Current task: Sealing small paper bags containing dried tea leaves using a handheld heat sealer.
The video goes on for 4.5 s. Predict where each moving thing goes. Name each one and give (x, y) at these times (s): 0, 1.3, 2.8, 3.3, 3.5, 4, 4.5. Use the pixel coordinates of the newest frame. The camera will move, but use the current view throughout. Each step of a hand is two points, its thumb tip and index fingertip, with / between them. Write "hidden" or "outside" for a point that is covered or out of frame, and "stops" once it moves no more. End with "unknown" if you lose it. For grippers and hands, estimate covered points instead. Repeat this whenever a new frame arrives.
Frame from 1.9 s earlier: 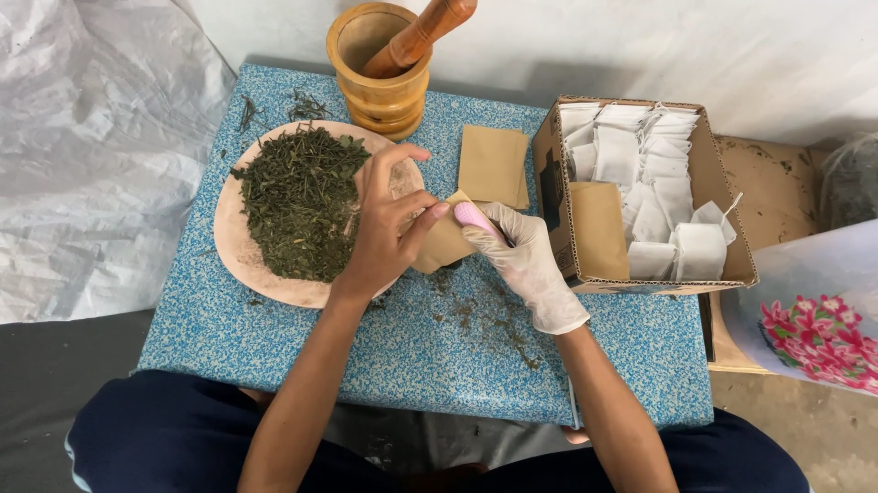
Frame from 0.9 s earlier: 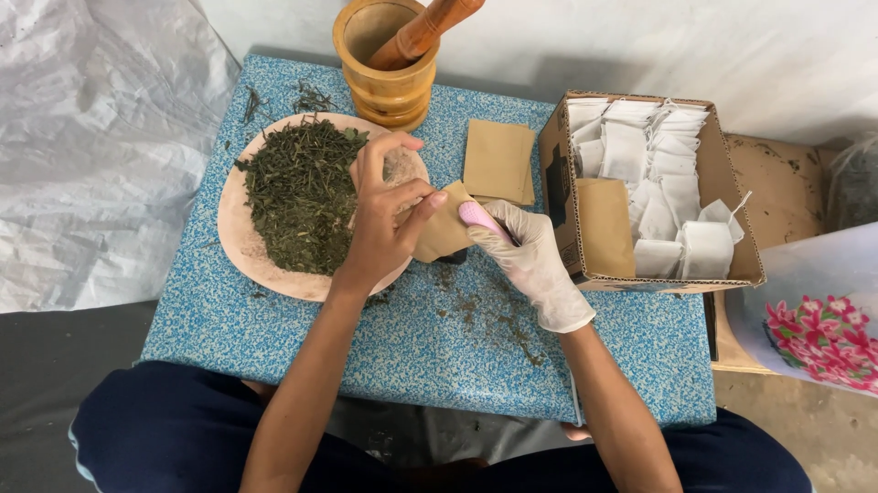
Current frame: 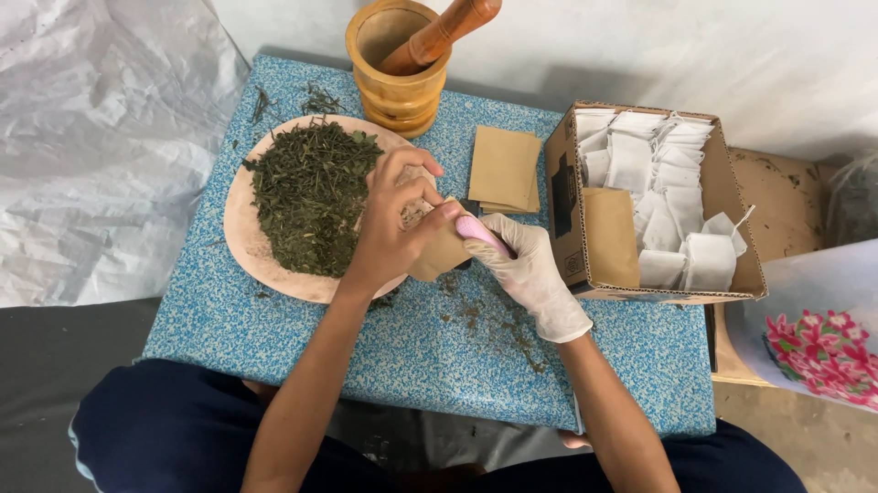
small brown paper bag: (439, 248) (432, 239) (425, 235) (405, 211) (429, 224) (446, 234) (456, 244)
pink handheld heat sealer: (483, 237) (485, 241) (487, 242) (511, 220) (512, 213) (518, 236) (509, 224)
left hand: (463, 207)/(442, 218) (448, 194)/(424, 207) (431, 181)/(407, 200) (388, 165)/(385, 180) (418, 177)/(416, 184) (445, 191)/(440, 200) (457, 209)/(452, 208)
right hand: (460, 242)/(465, 240) (457, 244)/(467, 245) (464, 247)/(469, 248) (497, 220)/(493, 224) (503, 215)/(498, 212) (504, 231)/(489, 225) (497, 220)/(494, 214)

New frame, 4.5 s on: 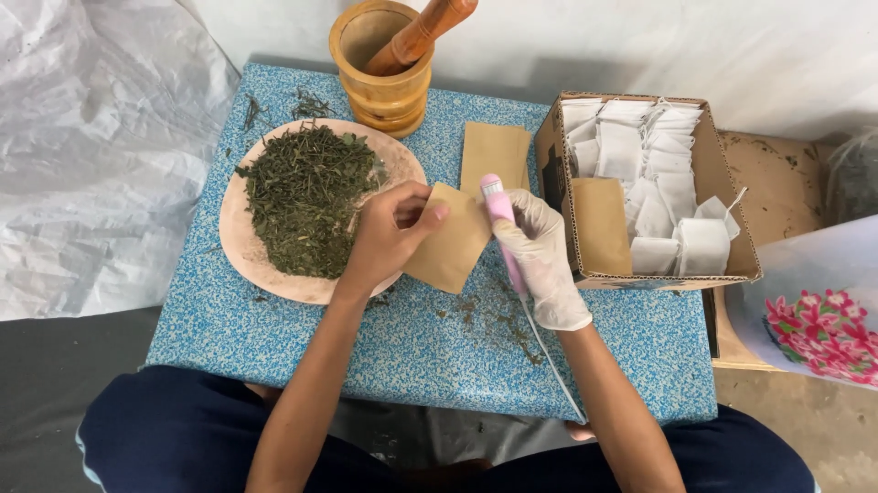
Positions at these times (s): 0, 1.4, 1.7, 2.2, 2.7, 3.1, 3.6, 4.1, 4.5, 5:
small brown paper bag: (450, 241) (443, 236) (442, 239) (441, 239) (440, 241) (436, 242) (434, 241) stops
pink handheld heat sealer: (502, 219) (477, 214) (475, 217) (475, 217) stops
left hand: (450, 206)/(445, 205) (446, 199)/(448, 202) (441, 199)/(451, 202) (445, 203)/(454, 206) (443, 204)/(442, 213) (445, 201)/(434, 216) (445, 201)/(436, 217) (444, 200)/(435, 216) (442, 199)/(431, 216) (438, 196)/(426, 213)
right hand: (489, 216)/(487, 210) (467, 217)/(468, 195) (463, 222)/(460, 220) (456, 223)/(456, 222) (457, 229)/(462, 234) (456, 228)/(464, 244) stops

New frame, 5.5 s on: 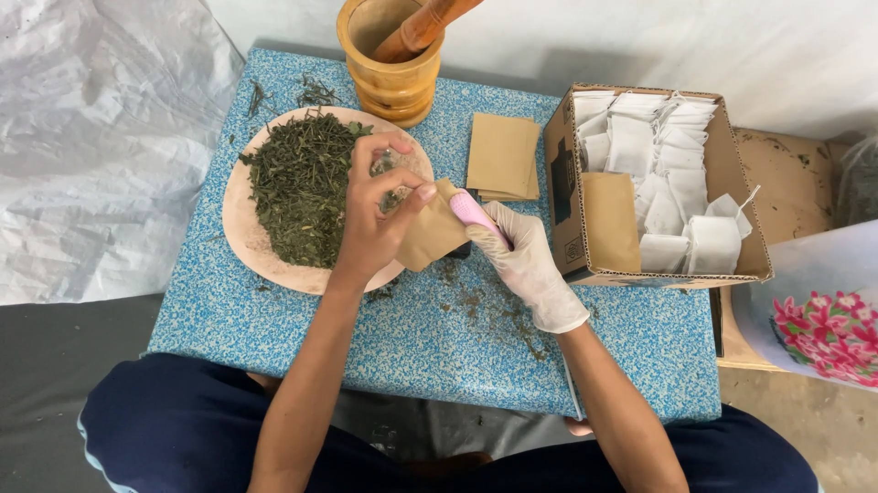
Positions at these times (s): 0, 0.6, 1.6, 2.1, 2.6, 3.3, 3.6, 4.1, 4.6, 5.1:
small brown paper bag: (432, 229) (428, 225) (415, 215) (413, 214) (410, 211) (395, 200) (422, 220) (438, 252) (442, 244) (452, 235)
pink handheld heat sealer: (477, 218) (476, 220) (476, 221) (477, 221) (476, 224) (493, 211) (510, 219) (512, 220) (519, 216) (516, 213)
left hand: (439, 185)/(427, 203) (434, 182)/(422, 201) (416, 172)/(408, 192) (409, 167)/(402, 189) (400, 166)/(393, 188) (368, 161)/(378, 182) (414, 176)/(418, 162) (466, 216)/(475, 225) (430, 187)/(461, 190) (453, 205)/(454, 212)
right hand: (461, 222)/(465, 237) (462, 226)/(464, 239) (459, 227)/(462, 239) (459, 227)/(465, 241) (461, 228)/(469, 243) (496, 204)/(473, 225) (528, 201)/(479, 201) (462, 230)/(480, 210) (476, 226)/(491, 217) (486, 217)/(490, 206)

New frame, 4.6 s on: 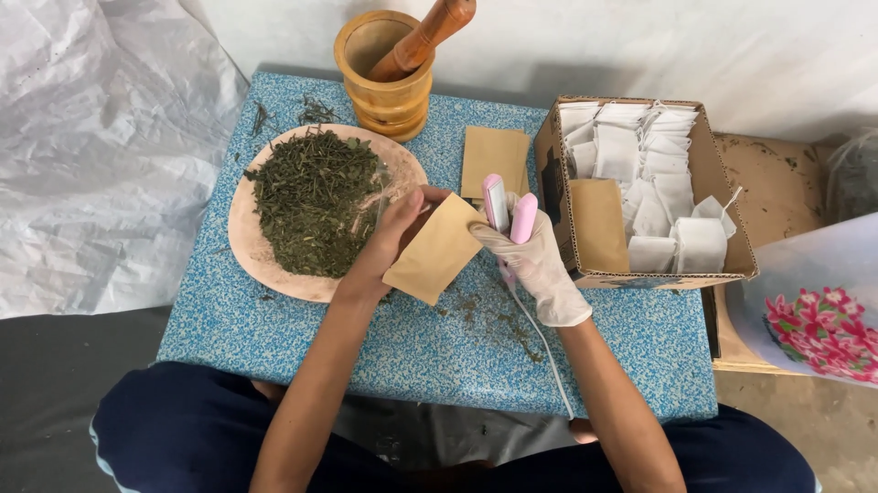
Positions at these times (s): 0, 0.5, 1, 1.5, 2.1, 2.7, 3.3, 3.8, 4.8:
small brown paper bag: (436, 249) (445, 240) (462, 254) (469, 256) (436, 222) (439, 231) (445, 240) stops
pink handheld heat sealer: (509, 220) (506, 218) (498, 229) (495, 232) (503, 231) (489, 218) (479, 225) stops
left hand: (423, 195)/(453, 198) (445, 212)/(447, 218) (469, 237)/(463, 247) (480, 244)/(474, 250) (424, 196)/(430, 202) (423, 193)/(429, 195) (437, 202)/(449, 199) (445, 210)/(450, 203) (453, 215)/(449, 221)
right hand: (468, 231)/(482, 222) (476, 222)/(481, 212) (516, 197)/(479, 182) (516, 201)/(475, 172) (529, 191)/(476, 189) (459, 232)/(473, 185) (447, 252)/(473, 202) (444, 242)/(468, 208) (440, 244)/(461, 217)

